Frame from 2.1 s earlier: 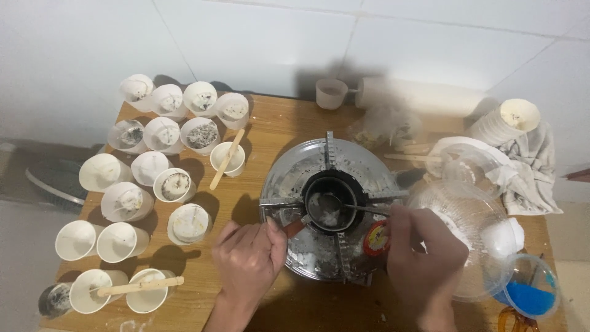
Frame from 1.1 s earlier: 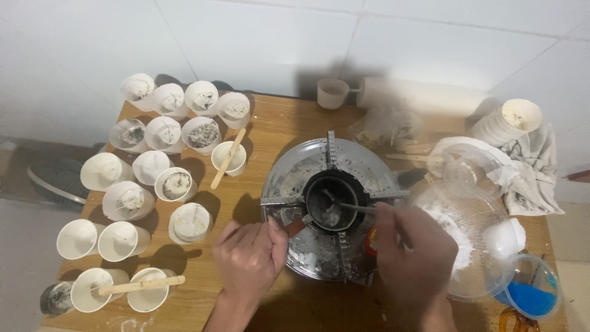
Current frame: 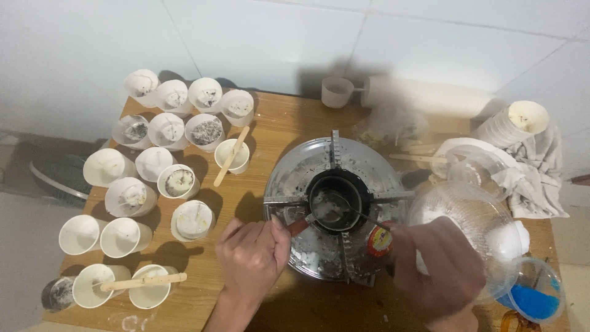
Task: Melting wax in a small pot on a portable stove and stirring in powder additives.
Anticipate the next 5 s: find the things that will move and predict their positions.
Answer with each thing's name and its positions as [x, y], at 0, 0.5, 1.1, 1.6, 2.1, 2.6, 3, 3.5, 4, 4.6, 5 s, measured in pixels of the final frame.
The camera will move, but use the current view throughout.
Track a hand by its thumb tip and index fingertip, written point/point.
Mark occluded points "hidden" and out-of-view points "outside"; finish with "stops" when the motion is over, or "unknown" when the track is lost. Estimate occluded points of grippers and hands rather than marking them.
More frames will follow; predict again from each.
right hand: [401, 223]/[400, 243] [375, 240]/[377, 246] [370, 237]/[376, 249] [383, 228]/[384, 228] [374, 239]/[373, 252] [356, 240]/[360, 242] [352, 228]/[358, 234] [361, 233]/[360, 235] [374, 237]/[376, 233] [372, 235]/[378, 233] [391, 235]/[394, 233]

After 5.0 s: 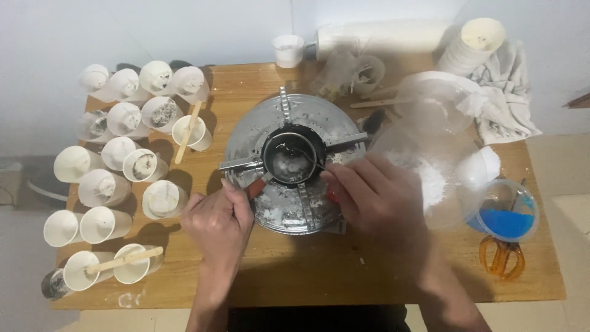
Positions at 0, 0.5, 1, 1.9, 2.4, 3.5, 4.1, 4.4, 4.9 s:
right hand: [325, 173]/[331, 172] [324, 167]/[336, 173] [316, 165]/[328, 171] [312, 184]/[325, 188] [295, 168]/[304, 171] [304, 163]/[313, 171] [294, 170]/[303, 174] [308, 170]/[314, 172] [310, 170]/[315, 176]

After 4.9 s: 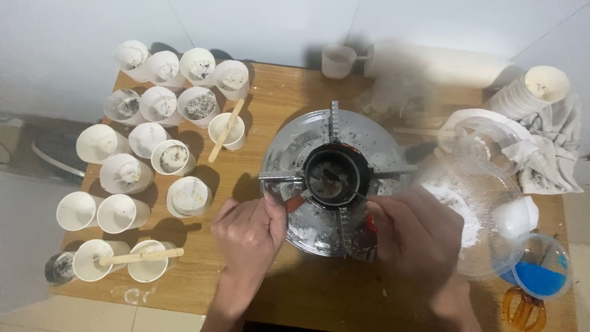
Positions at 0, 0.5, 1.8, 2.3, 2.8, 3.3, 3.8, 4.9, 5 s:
right hand: [374, 203]/[373, 207] [362, 198]/[365, 200] [365, 206]/[364, 207] [364, 214]/[367, 224] [355, 213]/[355, 214] [351, 216]/[356, 214] [356, 216]/[359, 213] [369, 214]/[369, 207] [373, 219]/[376, 217]

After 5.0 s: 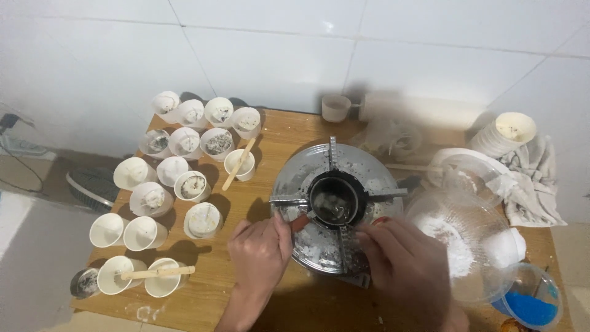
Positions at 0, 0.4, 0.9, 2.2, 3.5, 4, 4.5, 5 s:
right hand: [360, 233]/[363, 232] [358, 232]/[359, 224] [362, 225]/[363, 220] [381, 227]/[379, 223] [365, 232]/[367, 229] [375, 231]/[371, 232] [372, 228]/[370, 229] [372, 221]/[371, 222]

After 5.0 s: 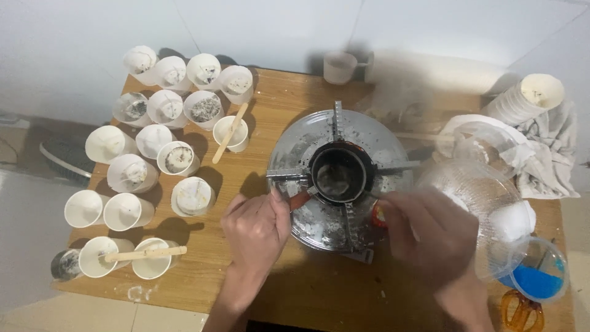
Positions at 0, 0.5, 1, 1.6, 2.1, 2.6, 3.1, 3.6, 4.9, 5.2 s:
right hand: [385, 201]/[383, 202] [399, 196]/[394, 200] [393, 195]/[390, 198] [376, 203]/[375, 201] [371, 207]/[372, 204] [369, 206]/[369, 205] [371, 205]/[370, 207] [371, 211]/[374, 211] [378, 206]/[380, 203] [388, 216]/[386, 222]

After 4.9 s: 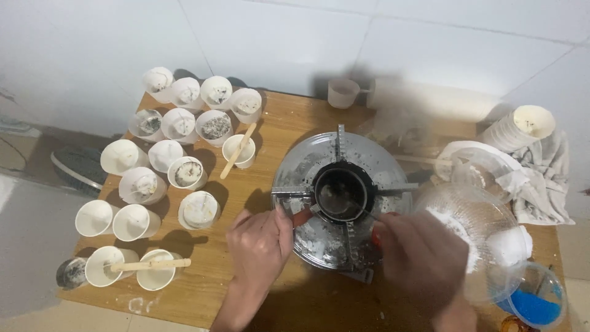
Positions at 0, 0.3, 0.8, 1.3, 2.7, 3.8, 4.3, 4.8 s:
right hand: [379, 225]/[380, 222] [388, 234]/[387, 240] [396, 232]/[396, 232] [388, 223]/[387, 231] [383, 230]/[384, 235] [393, 234]/[389, 237] [392, 235]/[392, 240] [400, 233]/[398, 240]

